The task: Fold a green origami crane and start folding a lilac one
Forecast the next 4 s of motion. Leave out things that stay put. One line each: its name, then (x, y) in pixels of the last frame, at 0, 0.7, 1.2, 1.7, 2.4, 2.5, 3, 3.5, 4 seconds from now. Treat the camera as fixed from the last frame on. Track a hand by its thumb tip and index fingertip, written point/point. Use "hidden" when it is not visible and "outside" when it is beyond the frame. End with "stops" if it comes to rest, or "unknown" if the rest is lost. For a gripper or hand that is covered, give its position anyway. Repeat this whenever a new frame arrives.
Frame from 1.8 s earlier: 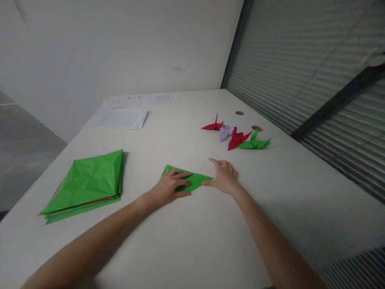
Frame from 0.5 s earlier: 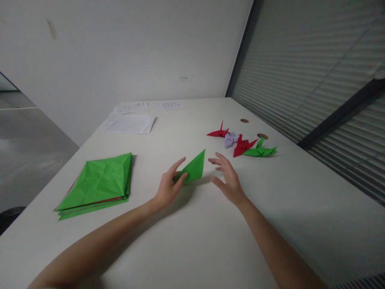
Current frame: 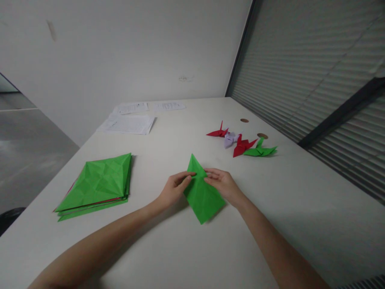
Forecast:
green origami paper being folded: (202, 193) (195, 181) (195, 185) stops
left hand: (190, 177)/(194, 173) (195, 196)/(193, 184) (188, 189)/(195, 178) (191, 196)/(196, 187) (194, 199)/(194, 192) (194, 199)/(194, 193) (190, 192)/(194, 190) (191, 197)/(194, 192) (186, 189)/(193, 191)
right hand: (204, 179)/(201, 171) (208, 201)/(194, 190) (207, 195)/(201, 198) (208, 196)/(203, 197) (203, 181)/(202, 182) (203, 180)/(202, 181) (204, 179)/(202, 180) (201, 179)/(203, 179) (201, 179)/(203, 178)

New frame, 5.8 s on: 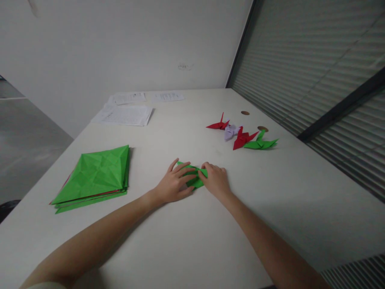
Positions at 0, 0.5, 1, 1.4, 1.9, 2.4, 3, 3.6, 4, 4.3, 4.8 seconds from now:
right hand: (200, 171)/(203, 170) (200, 171)/(202, 171) (210, 169)/(211, 168) (211, 172)/(212, 171) (213, 167)/(216, 171) (219, 173)/(222, 173) (198, 179)/(203, 167) (208, 171)/(209, 163) (212, 175)/(220, 157) (211, 173)/(218, 154) (222, 174)/(230, 155)

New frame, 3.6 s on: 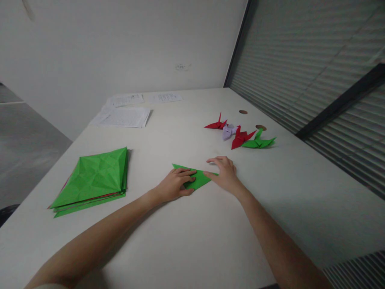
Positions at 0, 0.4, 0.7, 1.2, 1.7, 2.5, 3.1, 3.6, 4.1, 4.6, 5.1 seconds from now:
green origami paper being folded: (196, 177) (195, 177) (195, 177) (195, 177) (195, 177) (194, 178) (188, 162) (185, 171) (181, 177) (184, 176) (179, 176)
left hand: (192, 191)/(196, 182) (192, 191)/(196, 182) (192, 191)/(196, 182) (191, 191)/(195, 182) (192, 192)/(195, 183) (194, 195)/(191, 162) (187, 172)/(180, 155) (187, 176)/(178, 155) (173, 157)/(186, 159) (182, 162)/(190, 169) (174, 160)/(176, 167)
right hand: (206, 172)/(207, 163) (210, 175)/(218, 157) (209, 173)/(215, 154) (220, 174)/(227, 155) (214, 171)/(219, 156) (202, 176)/(203, 170) (197, 171)/(198, 173) (190, 180)/(185, 174) (178, 193)/(177, 177) (181, 189)/(183, 178) (179, 191)/(181, 175)

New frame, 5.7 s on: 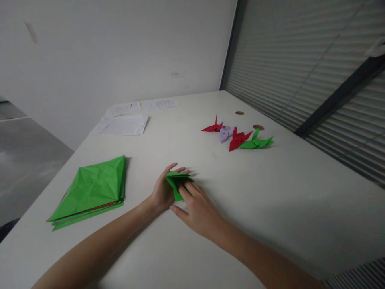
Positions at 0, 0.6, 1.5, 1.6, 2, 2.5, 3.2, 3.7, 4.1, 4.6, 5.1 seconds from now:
green origami paper being folded: (179, 183) (184, 188) (181, 179) (182, 181) (186, 188) (188, 190) (195, 178) (192, 182) (191, 183) (193, 182) (195, 183)
left hand: (174, 167)/(178, 165) (177, 168)/(188, 171) (171, 162)/(177, 164) (172, 164)/(178, 166) (179, 168)/(183, 173) (184, 175)/(180, 186) (184, 175)/(182, 179) (192, 195)/(197, 189) (194, 197)/(197, 191) (191, 193)/(197, 188) (194, 197)/(195, 189)
right hand: (171, 206)/(174, 187) (168, 213)/(171, 192) (199, 177)/(191, 176) (198, 171)/(199, 164) (196, 171)/(196, 175) (193, 174)/(194, 176) (202, 167)/(205, 170) (200, 174)/(200, 176) (196, 171)/(193, 169) (204, 163)/(203, 160) (210, 158)/(200, 159)

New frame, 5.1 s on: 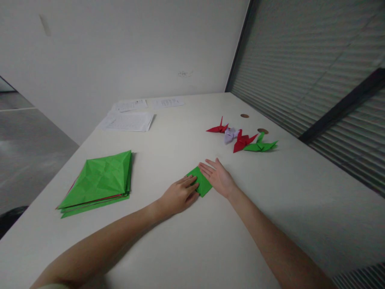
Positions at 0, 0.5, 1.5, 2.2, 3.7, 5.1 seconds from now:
green origami paper being folded: (199, 181) (199, 181) (200, 181) (189, 172) (194, 175) (194, 174)
left hand: (198, 195)/(199, 187) (198, 196)/(200, 189) (194, 186)/(192, 189) (198, 194)/(198, 185) (195, 191)/(200, 183) (184, 181)/(189, 175)
right hand: (215, 158)/(205, 158) (217, 157)/(204, 160) (208, 168)/(202, 166) (200, 177)/(199, 175) (203, 180)/(198, 175) (201, 190)/(196, 186)

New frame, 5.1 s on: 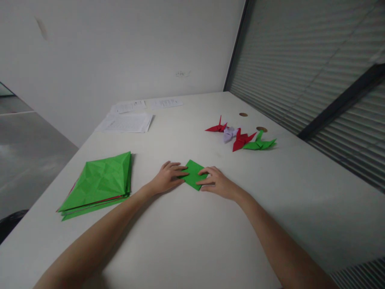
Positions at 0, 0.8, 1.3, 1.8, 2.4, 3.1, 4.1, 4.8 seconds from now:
green origami paper being folded: (194, 174) (194, 174) (199, 173) (201, 175) stops
left hand: (183, 181)/(189, 175) (185, 183)/(192, 178) (194, 203)/(201, 180) (198, 214)/(205, 191) (196, 210)/(204, 194) (195, 206)/(203, 195) (195, 201)/(205, 192) (196, 202)/(206, 191)
right hand: (201, 190)/(196, 185) (200, 180)/(197, 183) (208, 169)/(206, 173) (208, 168)/(206, 170) (207, 169)/(205, 169) (208, 169)/(208, 172) (203, 168)/(204, 169) (206, 169)/(205, 170)

